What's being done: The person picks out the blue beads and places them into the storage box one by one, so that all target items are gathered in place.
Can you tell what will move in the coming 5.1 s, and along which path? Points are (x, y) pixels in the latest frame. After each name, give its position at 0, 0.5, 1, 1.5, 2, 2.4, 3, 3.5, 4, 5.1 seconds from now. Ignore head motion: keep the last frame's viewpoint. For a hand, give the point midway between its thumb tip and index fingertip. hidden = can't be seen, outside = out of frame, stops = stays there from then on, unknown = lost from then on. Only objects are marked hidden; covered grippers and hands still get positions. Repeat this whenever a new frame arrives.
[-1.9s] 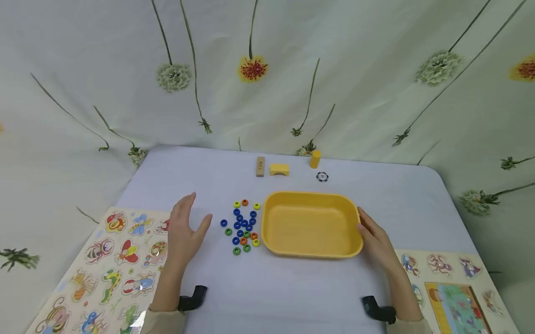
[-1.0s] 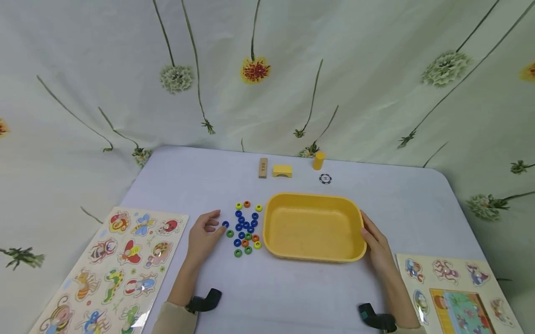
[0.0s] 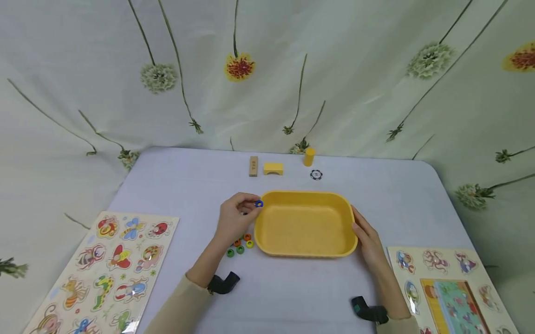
blue bead: (259, 204) (318, 216) (324, 220) stops
blue bead: (229, 213) (229, 213) (229, 213) (229, 213) (229, 213) (229, 213) (229, 213) (235, 200) (307, 211) (317, 223)
left hand: (251, 204) (310, 217) (315, 221) (291, 215) (212, 201) (215, 208) (219, 212) (227, 200) (298, 213) (289, 212)

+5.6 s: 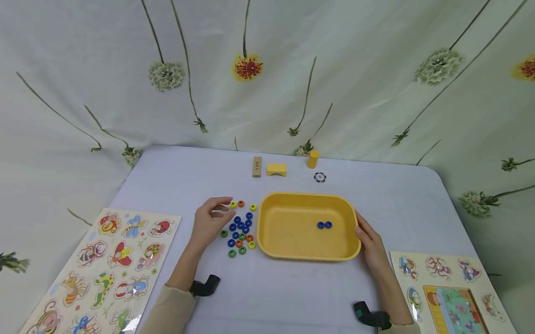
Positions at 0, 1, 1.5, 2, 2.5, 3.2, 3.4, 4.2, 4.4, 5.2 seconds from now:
blue bead: (237, 220) (238, 217) (265, 203) (312, 220) (316, 227) stops
blue bead: (232, 227) (232, 227) (232, 227) (232, 227) (232, 227) (232, 227) (232, 227) (227, 219) (254, 211) (313, 217)
left hand: (224, 205) (229, 216) (256, 204) (302, 220) (305, 220) (213, 211) (216, 215) (222, 217) (247, 211) (304, 218)

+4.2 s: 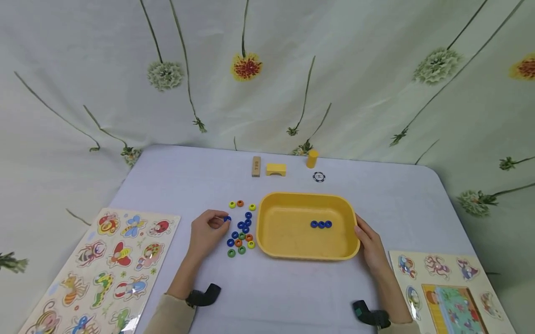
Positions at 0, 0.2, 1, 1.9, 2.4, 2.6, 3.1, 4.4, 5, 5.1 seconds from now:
blue bead: (227, 218) (253, 210) (312, 217) (315, 220) stops
blue bead: (230, 242) (230, 242) (230, 242) (230, 242) (230, 242) (230, 242) (229, 240) (310, 223) stops
left hand: (222, 217) (246, 210) (303, 218) (230, 216) (217, 232) (220, 237) (222, 238) (299, 220) (233, 214) (223, 215)

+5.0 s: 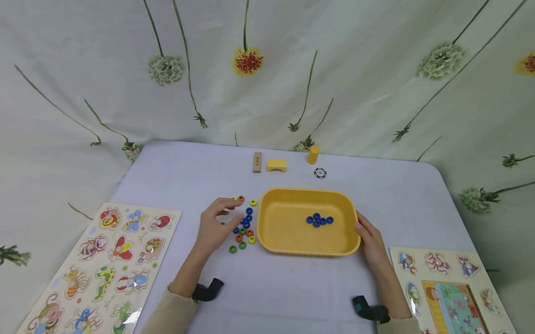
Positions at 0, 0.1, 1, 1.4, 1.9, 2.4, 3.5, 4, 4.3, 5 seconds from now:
blue bead: (237, 230) (237, 230) (236, 229) (237, 217) (293, 212) (304, 216) stops
blue bead: (242, 221) (242, 221) (242, 221) (242, 221) (242, 221) (242, 221) (242, 221) (241, 220) (238, 215) (297, 211)
left hand: (234, 210) (224, 211) (227, 228) (229, 217) (284, 213) (295, 215) (228, 213) (232, 219) (230, 214) (287, 211)

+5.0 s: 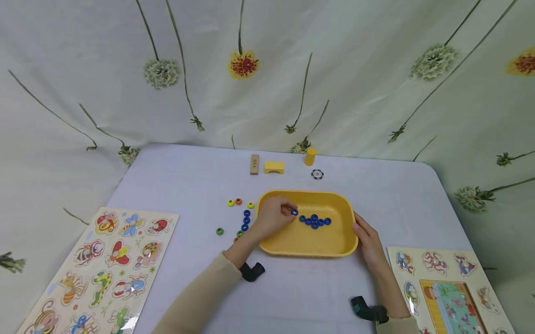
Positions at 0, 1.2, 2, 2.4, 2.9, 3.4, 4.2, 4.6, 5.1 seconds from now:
blue bead: (247, 213) (247, 213) (247, 213) (243, 209) (281, 209) (290, 218) (295, 222) stops
left hand: (284, 212) (241, 201) (236, 211) (235, 209) (272, 209) (281, 218) (231, 200) (235, 210) (241, 221)

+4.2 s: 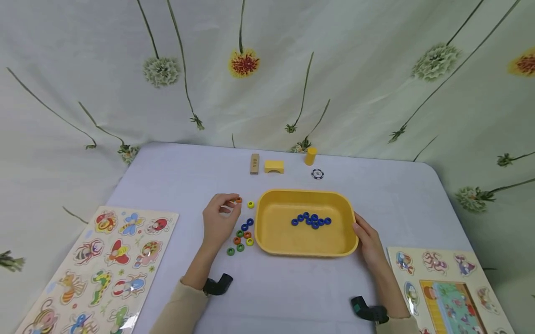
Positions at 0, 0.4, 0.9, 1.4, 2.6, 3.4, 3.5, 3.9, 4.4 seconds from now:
blue bead: (250, 222) (250, 222) (250, 221) (258, 205) (303, 222) stops
left hand: (231, 200) (235, 209) (241, 220) (250, 206) (294, 221) (226, 205) (226, 208) (237, 221) (235, 219)

